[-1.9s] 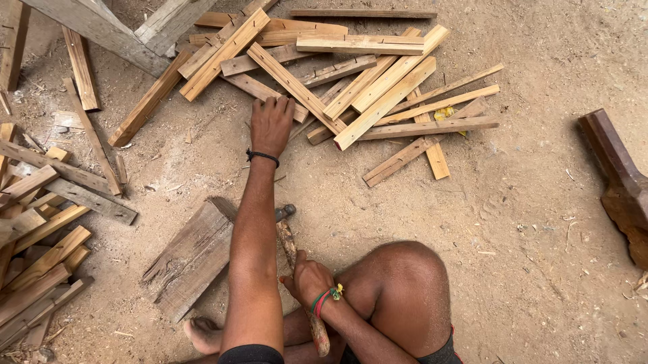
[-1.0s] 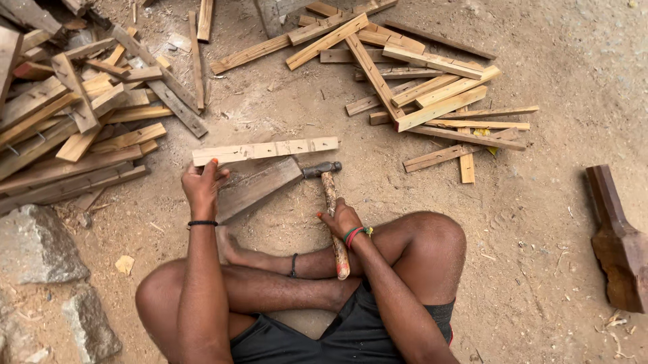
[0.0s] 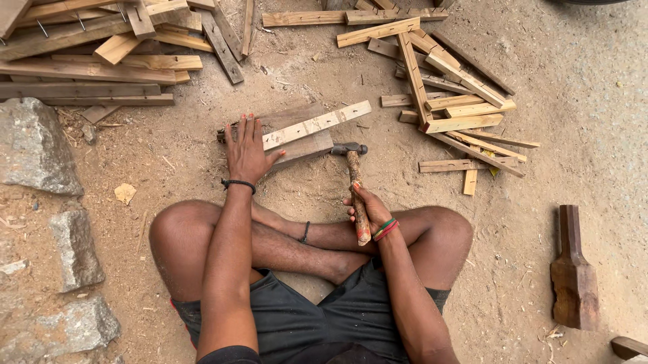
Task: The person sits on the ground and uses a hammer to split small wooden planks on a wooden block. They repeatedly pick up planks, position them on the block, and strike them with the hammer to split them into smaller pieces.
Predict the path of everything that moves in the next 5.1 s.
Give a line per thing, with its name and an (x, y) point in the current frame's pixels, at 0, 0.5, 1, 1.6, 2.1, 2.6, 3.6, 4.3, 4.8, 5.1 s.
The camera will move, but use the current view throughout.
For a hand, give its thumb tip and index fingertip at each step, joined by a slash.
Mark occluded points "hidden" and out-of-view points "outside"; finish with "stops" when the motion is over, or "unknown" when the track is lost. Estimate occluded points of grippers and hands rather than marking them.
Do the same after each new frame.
pale wooden plank with nails: (306, 127) (300, 125) (298, 126) (295, 118) (300, 122) (300, 118) (298, 125) (303, 128) (301, 127) (296, 126)
ball-peen hammer with wooden handle: (356, 183) (398, 165) (389, 153) (375, 162) (408, 148) (395, 123) (428, 137) (374, 106) (364, 109) (358, 108)
left hand: (284, 149)/(255, 117) (267, 148)/(251, 118) (250, 154)/(238, 124) (227, 139)/(218, 137) (231, 140)/(225, 139) (232, 139)/(225, 135) (252, 174)/(242, 168) (243, 173)/(245, 170) stops
right hand: (357, 186)/(352, 192) (376, 194)/(387, 188) (373, 186)/(393, 170) (359, 193)/(374, 180) (374, 179)/(393, 170) (370, 154)/(387, 142) (400, 172)/(415, 162) (373, 147)/(384, 133) (369, 147)/(380, 131) (366, 142)/(376, 130)

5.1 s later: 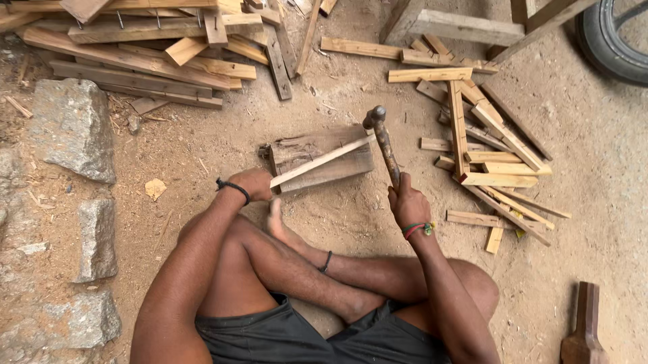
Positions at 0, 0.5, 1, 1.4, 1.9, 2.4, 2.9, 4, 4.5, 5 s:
pale wooden plank with nails: (322, 160) (321, 158) (329, 152) (328, 154) (329, 151) (328, 154) (326, 152) (350, 155) (356, 147) (349, 141)
ball-peen hammer with wooden handle: (388, 154) (390, 152) (411, 176) (467, 164) (449, 151) (431, 168) (409, 188) (406, 203) (428, 191) (383, 175)
left hand: (264, 196)/(259, 195) (265, 194)/(260, 188) (265, 163)/(256, 163) (260, 167)/(252, 163) (263, 163)/(256, 160) (261, 162)/(255, 161) (257, 162)/(254, 160) (311, 171)/(300, 135) (330, 166)/(312, 133) (329, 164)/(309, 132)
right hand: (390, 187)/(402, 178) (392, 188)/(405, 179) (400, 209)/(412, 201) (435, 203)/(454, 192) (431, 190)/(441, 192) (410, 200)/(420, 203) (395, 208)/(399, 213) (390, 228)/(393, 228) (405, 230)/(411, 224) (377, 218)/(390, 211)

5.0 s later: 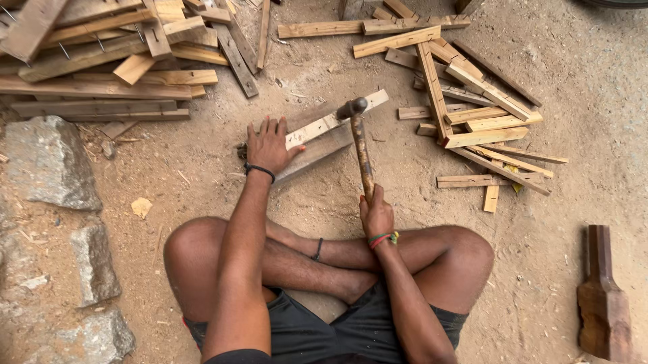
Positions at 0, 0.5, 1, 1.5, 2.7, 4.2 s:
ball-peen hammer with wooden handle: (362, 154) (428, 154) (453, 145) (380, 152) (411, 133) (377, 143)
right hand: (363, 198)/(374, 188) (394, 195)/(406, 192) (415, 195)/(431, 192) (413, 192)/(419, 177) (397, 185)/(410, 177) (377, 175)/(385, 178)

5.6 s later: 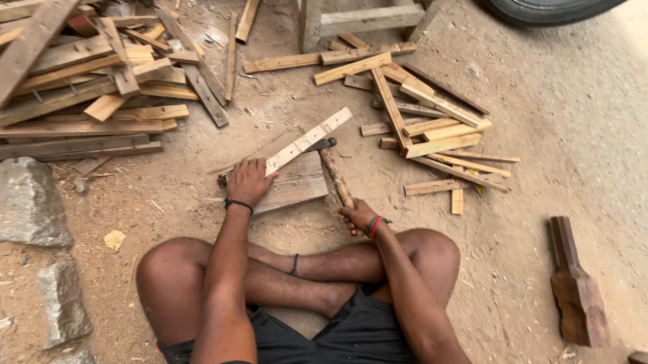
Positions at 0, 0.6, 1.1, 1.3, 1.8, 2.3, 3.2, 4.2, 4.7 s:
pale wooden plank with nails: (301, 145) (310, 144) (306, 142) (307, 141) (308, 141) (307, 138) (311, 135) (319, 173) (323, 172)
ball-peen hammer with wooden handle: (336, 178) (339, 174) (406, 155) (417, 158) (364, 161) (330, 134) (374, 187) (365, 190) (344, 195)
weathered wooden block: (282, 184) (281, 185) (268, 187) stops
left hand: (277, 173)/(262, 163) (286, 175)/(275, 157) (296, 180)/(274, 156) (297, 180)/(274, 157) (299, 180)/(276, 158) (299, 181)/(275, 159) (293, 172)/(279, 156) (307, 200)/(294, 208) (309, 199)/(302, 199)
right hand: (340, 211)/(346, 211) (341, 194)/(345, 196) (379, 209)/(387, 204) (369, 207)/(382, 207) (346, 211)/(356, 209) (330, 181)/(340, 171) (350, 235)/(362, 237) (378, 236)/(388, 218) (373, 214)/(378, 208)

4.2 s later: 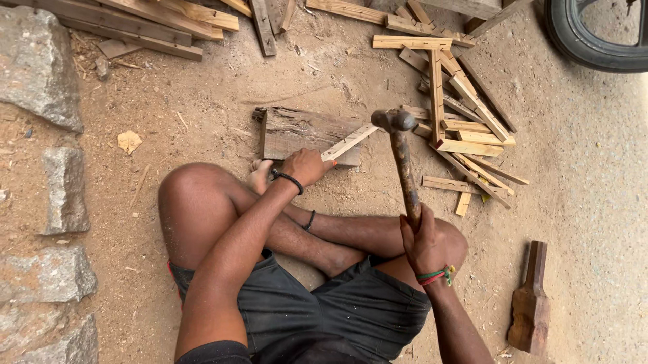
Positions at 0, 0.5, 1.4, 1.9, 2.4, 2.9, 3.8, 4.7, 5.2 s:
pale wooden plank with nails: (354, 140) (357, 139) (363, 142) (359, 148) (362, 118) (357, 102) (355, 100) (348, 106) (345, 106)
ball-peen hammer with wooden handle: (404, 170) (372, 169) (368, 163) (388, 167) (443, 169) (409, 158) (403, 149) (378, 127) (374, 125)
left hand: (335, 164)/(316, 167) (336, 163)/(325, 161) (341, 165)/(340, 147) (334, 170)/(319, 173) (329, 149)/(314, 121) (338, 142)/(317, 110) (337, 142)/(316, 112) (335, 144)/(314, 113) (332, 146)/(310, 115)
right hand: (402, 218)/(419, 204) (396, 196)/(404, 192) (393, 203)/(403, 195) (403, 202)/(416, 197) (423, 209)/(432, 212) (391, 199)/(403, 196) (376, 192)/(388, 193) (368, 174)/(380, 170) (365, 167)/(375, 167)

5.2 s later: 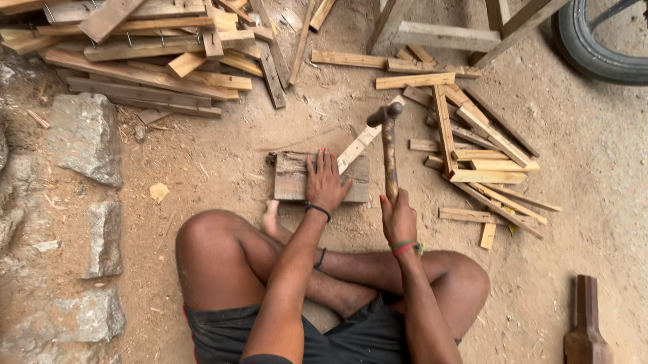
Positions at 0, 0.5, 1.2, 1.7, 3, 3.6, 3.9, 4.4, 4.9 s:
pale wooden plank with nails: (362, 141) (364, 135) (391, 180) (384, 212) (331, 232) (342, 239) (344, 241) stops
ball-peen hammer with wooden handle: (390, 157) (382, 182) (355, 220) (355, 220) (364, 211) (385, 225) (387, 226) (417, 247) (377, 237)
left hand: (352, 178)/(330, 151) (351, 177)/(331, 149) (340, 172)/(349, 165) (312, 166)/(290, 138) (345, 224)/(327, 221) (351, 235)/(347, 236) (353, 235)/(350, 239) (352, 236)/(349, 245) (351, 234)/(349, 248)
right hand: (383, 197)/(394, 196) (381, 219)/(389, 225) (411, 205)/(455, 178) (384, 236)/(382, 241) (356, 211)/(353, 214) (389, 218)/(382, 222) (385, 227)/(383, 231) (400, 280)/(409, 262) (380, 274)/(392, 252)

